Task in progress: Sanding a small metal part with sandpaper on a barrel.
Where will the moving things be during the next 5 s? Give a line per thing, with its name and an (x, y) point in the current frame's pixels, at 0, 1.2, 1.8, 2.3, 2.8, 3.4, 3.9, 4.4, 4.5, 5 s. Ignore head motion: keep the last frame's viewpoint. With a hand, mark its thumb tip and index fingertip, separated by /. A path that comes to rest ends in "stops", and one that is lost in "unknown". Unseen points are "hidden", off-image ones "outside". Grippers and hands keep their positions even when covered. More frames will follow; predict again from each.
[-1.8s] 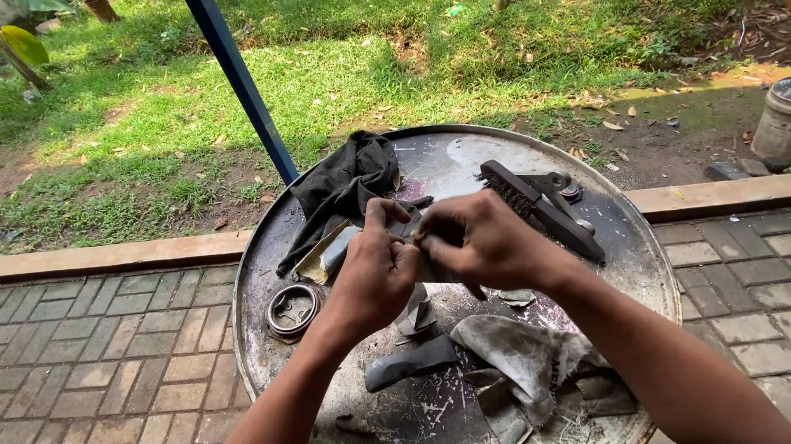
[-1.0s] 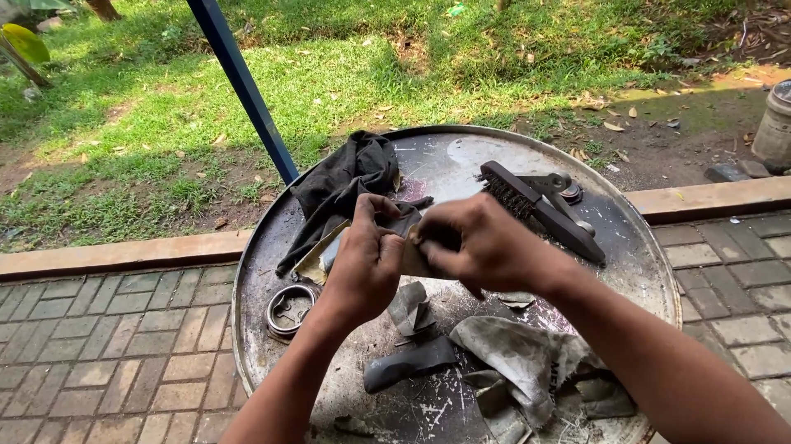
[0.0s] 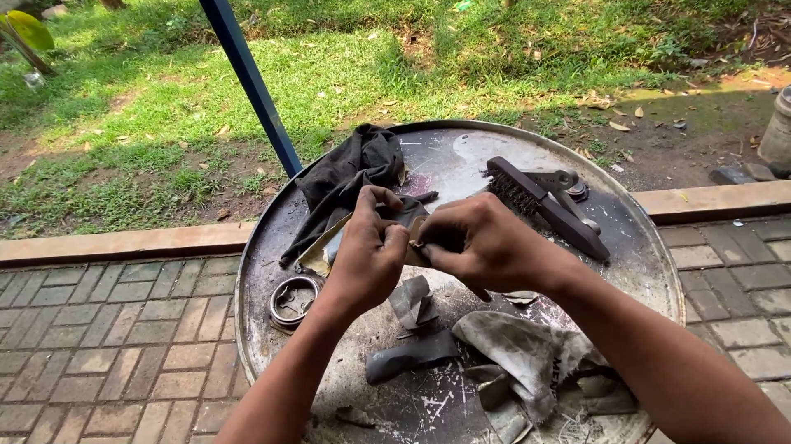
folded piece of sandpaper: (429, 242) (446, 237) (431, 258) (452, 234) (432, 248) (432, 250) (446, 239) (438, 237) (426, 258) (438, 238)
right hand: (425, 252)/(419, 253) (438, 239)/(438, 242) (426, 272)/(416, 273) (442, 240)/(438, 237) (422, 264)/(418, 267) (422, 265)/(417, 267) (435, 243)/(427, 236) (435, 251)/(428, 246) (417, 274)/(408, 270) (431, 248)/(428, 251)

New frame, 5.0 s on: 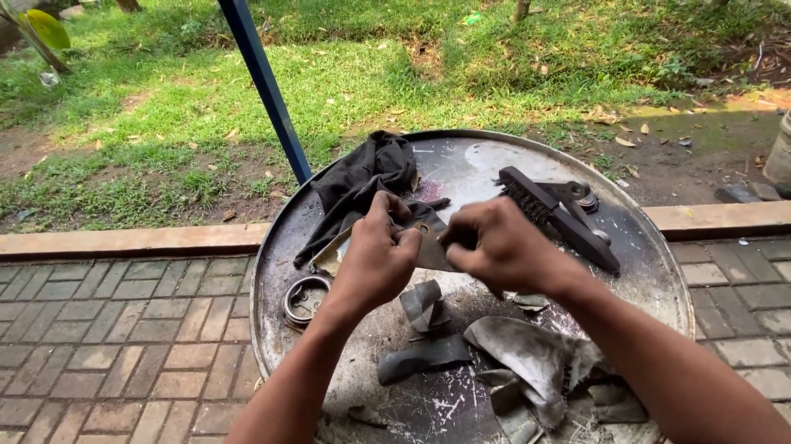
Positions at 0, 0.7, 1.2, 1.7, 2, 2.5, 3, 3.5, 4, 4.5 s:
folded piece of sandpaper: (456, 242) (452, 258) (448, 243) (458, 225) (464, 218) (443, 237) (450, 235) (467, 224) stops
left hand: (413, 238)/(413, 221) (412, 238)/(412, 223) (413, 237)/(415, 221) (401, 221)/(405, 206) stops
right hand: (449, 252)/(445, 254) (438, 271)/(438, 277) (442, 249)/(431, 249) (452, 238)/(441, 227) (458, 223)/(447, 209) (451, 237)/(442, 237) (456, 234)/(443, 231) (472, 209)/(456, 218) (458, 229)/(456, 222) (459, 224)/(441, 185)

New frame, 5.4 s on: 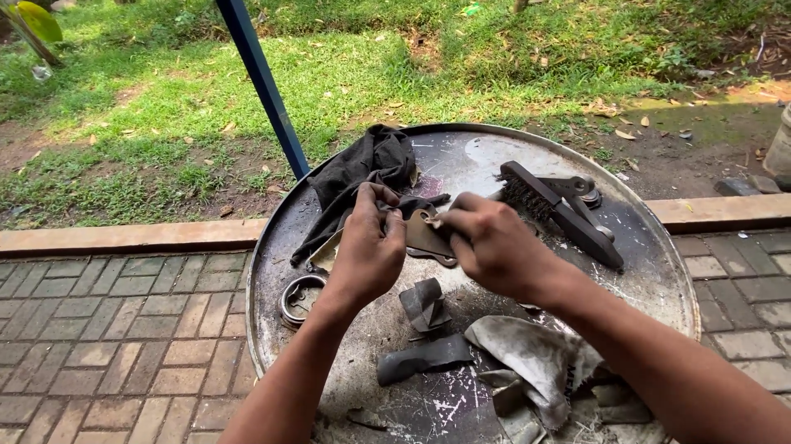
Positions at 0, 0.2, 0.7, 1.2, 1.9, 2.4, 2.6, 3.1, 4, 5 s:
folded piece of sandpaper: (439, 224) (424, 242) (421, 253) (432, 261) (441, 266) (422, 264) (444, 232) (429, 243) (438, 229) (425, 248)
left hand: (395, 217)/(400, 205) (399, 217)/(402, 204) (400, 218)/(403, 206) (412, 224)/(409, 215) (416, 227)/(414, 222) (417, 224)/(419, 219) (408, 221)/(419, 212) (410, 221)/(419, 211) (409, 223)/(419, 210) (404, 220)/(413, 210)
right hand: (448, 236)/(434, 234) (435, 248)/(416, 245) (446, 261)/(425, 257) (466, 279)/(442, 261) (485, 287)/(448, 266) (469, 280)/(423, 265) (470, 247)/(454, 239) (452, 249)/(430, 250) (466, 232)/(440, 219) (447, 256)/(420, 243)

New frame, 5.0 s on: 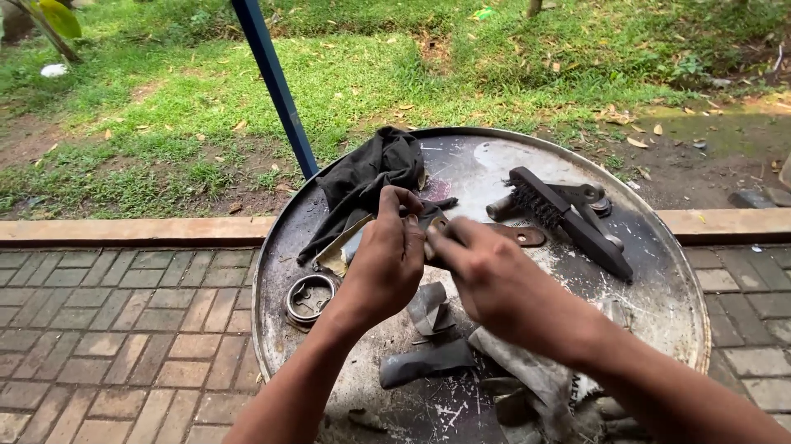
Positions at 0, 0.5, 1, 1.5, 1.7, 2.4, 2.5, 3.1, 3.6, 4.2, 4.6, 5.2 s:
small flat metal bracket with holes: (431, 236) (431, 245) (427, 242) (428, 245) (426, 238) (424, 235) (425, 245) (438, 249) (436, 249) (451, 259) (455, 256) (446, 254)
folded piece of sandpaper: (430, 250) (443, 240) (440, 243) (444, 237) (432, 248) (425, 258) (435, 235) (449, 228) (451, 231) (454, 236) (461, 229) (455, 226)
left hand: (410, 222)/(420, 212) (416, 225)/(419, 214) (408, 220)/(416, 208) (405, 220)/(412, 208) (406, 221)/(414, 207) (400, 222)/(406, 205) (404, 221)/(407, 205) (414, 228)/(420, 213) (409, 227)/(415, 213) (434, 243)/(440, 225) (428, 237)/(434, 220) (425, 227)/(429, 215)
right hand: (452, 260)/(425, 245) (465, 246)/(448, 247) (462, 261)/(446, 257) (454, 249)/(438, 238) (442, 263)/(426, 253) (432, 276)/(418, 267) (446, 254)/(432, 236) (455, 236)/(442, 225) (457, 234)/(444, 228) (463, 244)/(454, 243) (470, 238)/(460, 239) (459, 233)/(449, 228)

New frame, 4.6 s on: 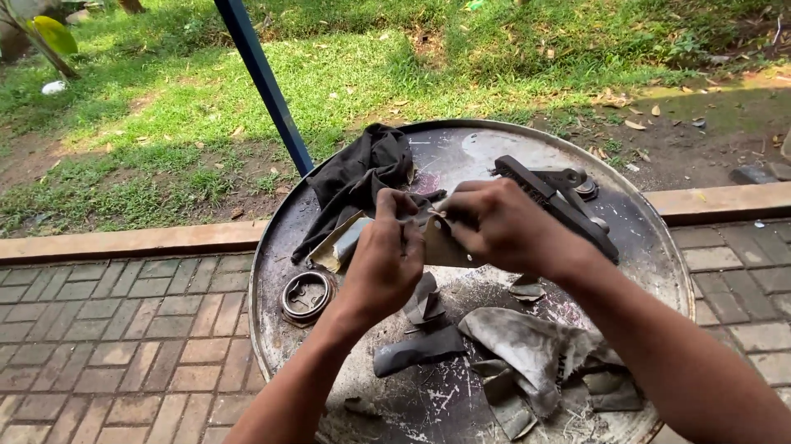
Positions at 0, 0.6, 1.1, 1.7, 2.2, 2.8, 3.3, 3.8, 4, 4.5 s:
small flat metal bracket with holes: (438, 245) (426, 243) (423, 241) (423, 243) (406, 232) stops
folded piece of sandpaper: (442, 218) (435, 216) (446, 228) (435, 219) (414, 240) (407, 253) (429, 228) (411, 252) (425, 238) (426, 241)
left hand: (410, 228)/(415, 211) (405, 219)/(408, 206) (394, 218)/(399, 204) (397, 220)/(400, 206) (392, 214)/(395, 200) (388, 213)/(390, 200) stops
right hand: (451, 227)/(442, 228) (439, 222)/(429, 219) (458, 237)/(447, 239) (449, 228)/(432, 225) (421, 261)/(403, 252) (414, 269)/(404, 266) (440, 249)/(442, 249) (418, 276)/(422, 275) (439, 259)/(441, 262) (444, 266)/(448, 267)

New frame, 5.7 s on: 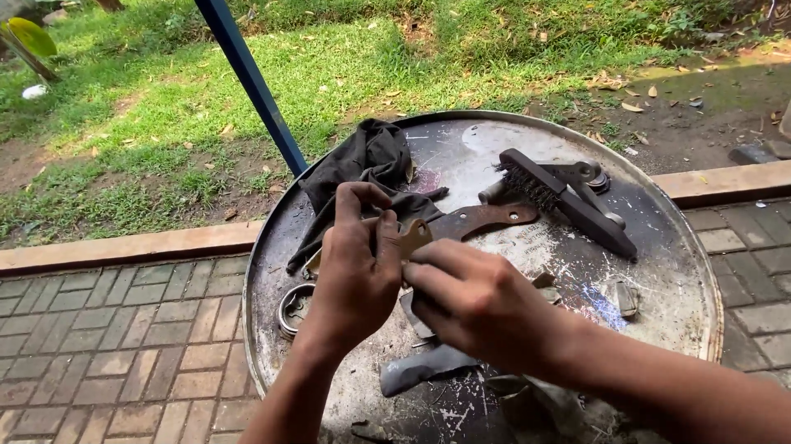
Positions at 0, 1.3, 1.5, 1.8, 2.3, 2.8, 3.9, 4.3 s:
small flat metal bracket with holes: (412, 241) (419, 256) (428, 267) (432, 263) (438, 263) (451, 257) (455, 260) (447, 263)
folded piece of sandpaper: (407, 273) (422, 244) (425, 242) (432, 243) (446, 243) (460, 216) (467, 221) (475, 233)
left hand: (394, 219)/(388, 211) (397, 222)/(402, 211) (407, 231)/(409, 218) (426, 239)/(427, 224) (428, 235)/(432, 223) (434, 250)/(439, 238) (438, 250)/(448, 237) (436, 249)/(445, 234)
right hand: (410, 292)/(406, 278) (421, 264)/(410, 250) (428, 261)/(422, 250) (435, 266)/(428, 260) (448, 252)/(433, 253) (478, 222)/(459, 223) (464, 227)/(446, 222) (448, 245)/(425, 236)

